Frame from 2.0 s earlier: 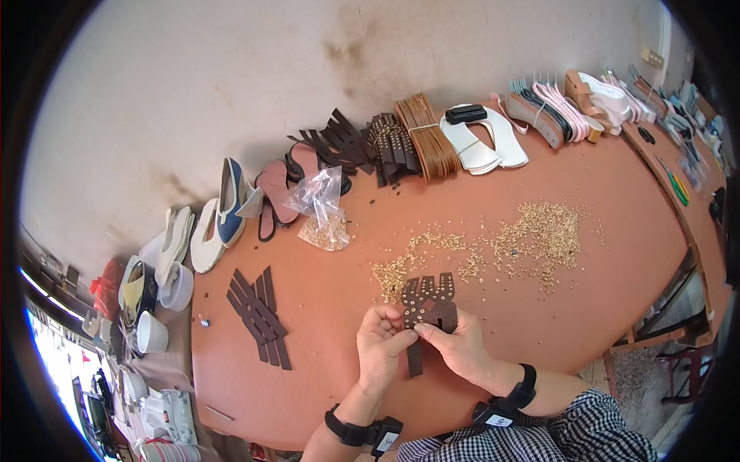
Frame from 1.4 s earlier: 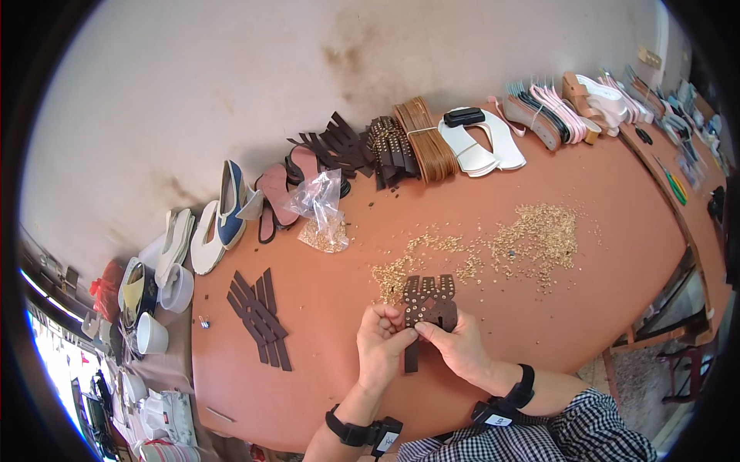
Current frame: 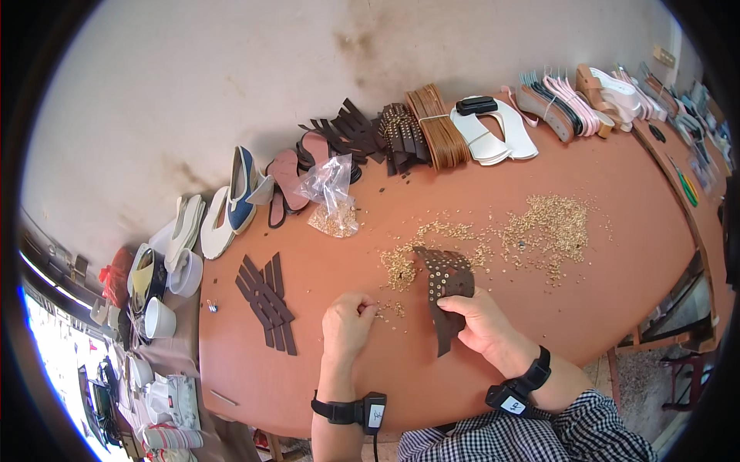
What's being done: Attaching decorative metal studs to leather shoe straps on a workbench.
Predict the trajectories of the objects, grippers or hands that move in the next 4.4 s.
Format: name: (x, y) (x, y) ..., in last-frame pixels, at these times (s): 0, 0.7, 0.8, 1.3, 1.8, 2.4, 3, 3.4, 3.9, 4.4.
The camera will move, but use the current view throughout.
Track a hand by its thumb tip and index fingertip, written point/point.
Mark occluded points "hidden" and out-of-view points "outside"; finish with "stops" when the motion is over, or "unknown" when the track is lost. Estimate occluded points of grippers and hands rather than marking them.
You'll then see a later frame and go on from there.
left hand: (374, 309)/(371, 306) (380, 291)/(374, 290) (379, 292)/(373, 291) (373, 293)/(374, 292) (389, 298)/(389, 298) (388, 300)/(385, 298) (414, 314)/(411, 308) stops
right hand: (442, 300)/(439, 292) (442, 300)/(442, 295) (440, 301)/(440, 297) (436, 304)/(436, 296) (434, 305)/(433, 297) (431, 307)/(431, 299) (430, 308)/(429, 297) (430, 311)/(428, 299) (427, 312)/(424, 301) (425, 314)/(423, 305)

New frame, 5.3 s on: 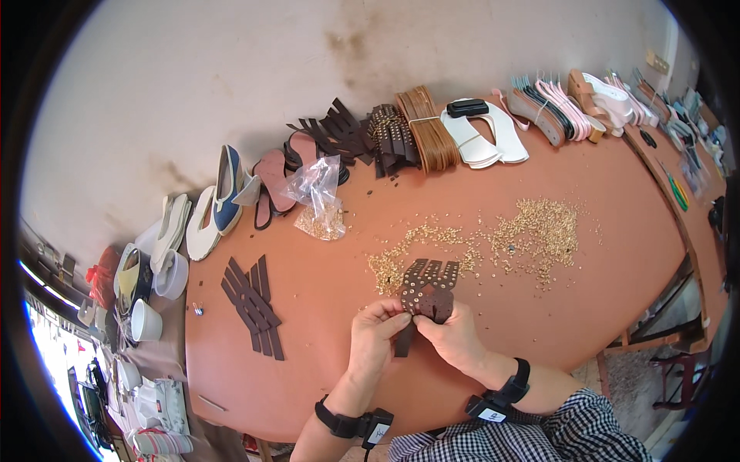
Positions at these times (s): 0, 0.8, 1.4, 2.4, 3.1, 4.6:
dark brown studded leather shoe strap: (425, 296) (424, 296) (446, 286) (436, 290) (432, 293) (446, 291)
left hand: (406, 313)/(403, 304) (398, 315)/(400, 310) (376, 308)/(370, 304) (408, 320)/(402, 322) (407, 319)/(399, 319) (355, 298)/(353, 295)
right hand: (416, 316)/(413, 307) (416, 320)/(414, 309) (434, 301)/(432, 297) (422, 311)/(423, 300) (420, 314)/(417, 309) (431, 310)/(434, 295)

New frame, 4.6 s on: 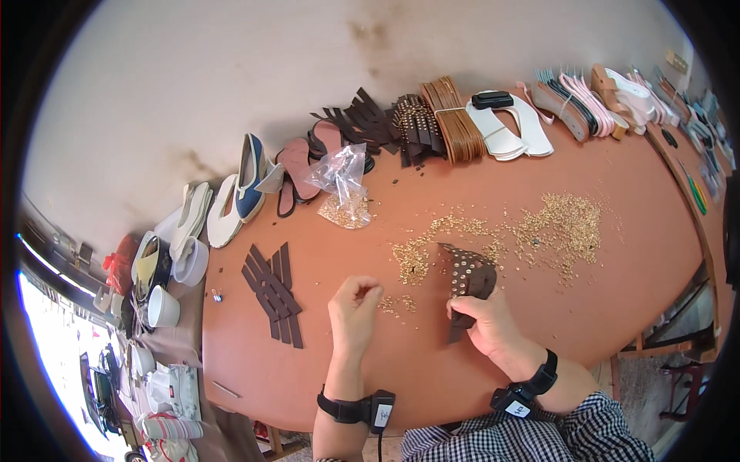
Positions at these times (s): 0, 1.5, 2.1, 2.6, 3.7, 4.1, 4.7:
dark brown studded leather shoe strap: (469, 283) (460, 275) (455, 282) (452, 286) stops
left hand: (377, 288)/(376, 284) (432, 312)/(429, 307) (431, 311)/(428, 306) (428, 312)/(424, 306) (432, 312)/(418, 298) stops
right hand: (455, 301)/(457, 286) (448, 297)/(445, 294) (439, 310)/(438, 304) stops

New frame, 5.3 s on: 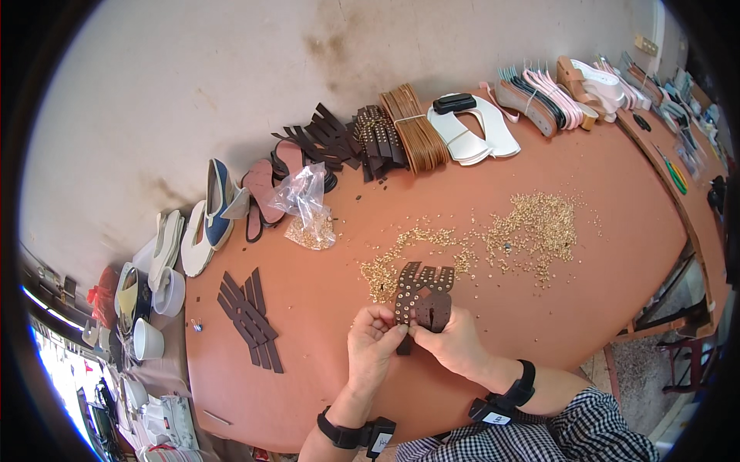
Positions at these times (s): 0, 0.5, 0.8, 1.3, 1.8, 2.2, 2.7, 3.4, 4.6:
dark brown studded leather shoe strap: (421, 301) (421, 306) (415, 299) (438, 292) (433, 295) (424, 299) (428, 296) (427, 296) (420, 295)
left hand: (403, 324)/(391, 313) (406, 330)/(392, 316) (400, 324)/(386, 315) (356, 322)/(353, 314) (371, 317)/(366, 314) (369, 316)/(367, 316) (377, 324)/(376, 322) (406, 336)/(405, 329) (404, 335)/(392, 328)
right hand: (412, 324)/(411, 321) (417, 329)/(414, 320) (411, 325)/(407, 320) (428, 309)/(429, 303) (422, 316)/(422, 308) (418, 325)/(417, 312) (417, 318)/(419, 305) (417, 323)/(413, 310) (413, 324)/(407, 316)

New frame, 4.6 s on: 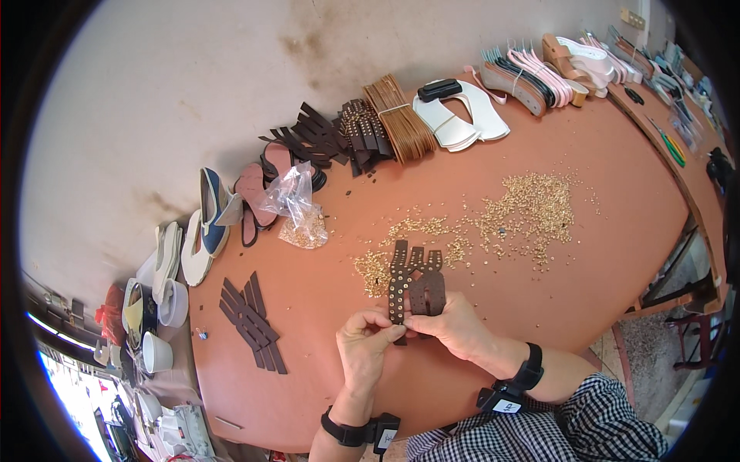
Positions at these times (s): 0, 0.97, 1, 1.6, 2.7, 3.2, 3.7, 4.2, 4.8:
left hand: (401, 329)/(388, 323) (397, 325)/(379, 317) (397, 326)/(379, 317) (399, 327)/(380, 314) (400, 323)/(384, 314) (386, 326)/(381, 309) (348, 327)/(345, 318) (350, 322)/(348, 322) (349, 314)/(352, 310)

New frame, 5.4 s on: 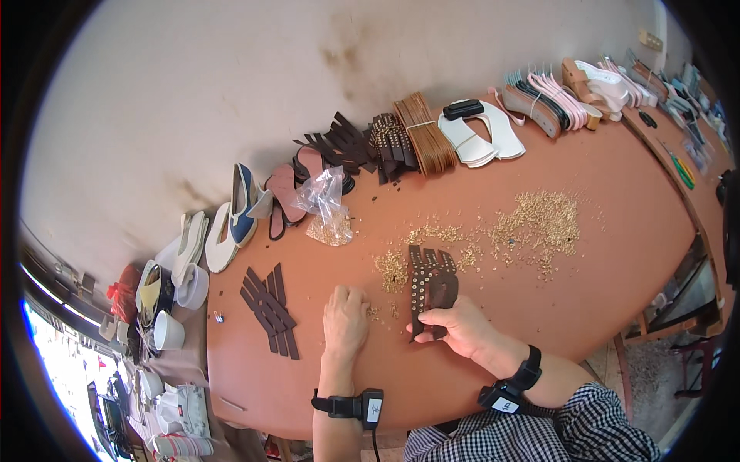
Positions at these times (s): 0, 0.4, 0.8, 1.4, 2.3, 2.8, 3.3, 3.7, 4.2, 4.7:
left hand: (363, 302)/(362, 302) (367, 301)/(365, 299) (408, 315)/(407, 313) (407, 312)/(404, 309) (410, 309)/(411, 306) (412, 311)/(412, 308) (412, 313)/(412, 315) (408, 315)/(407, 313) (356, 304)/(356, 299) (382, 311)/(380, 310)

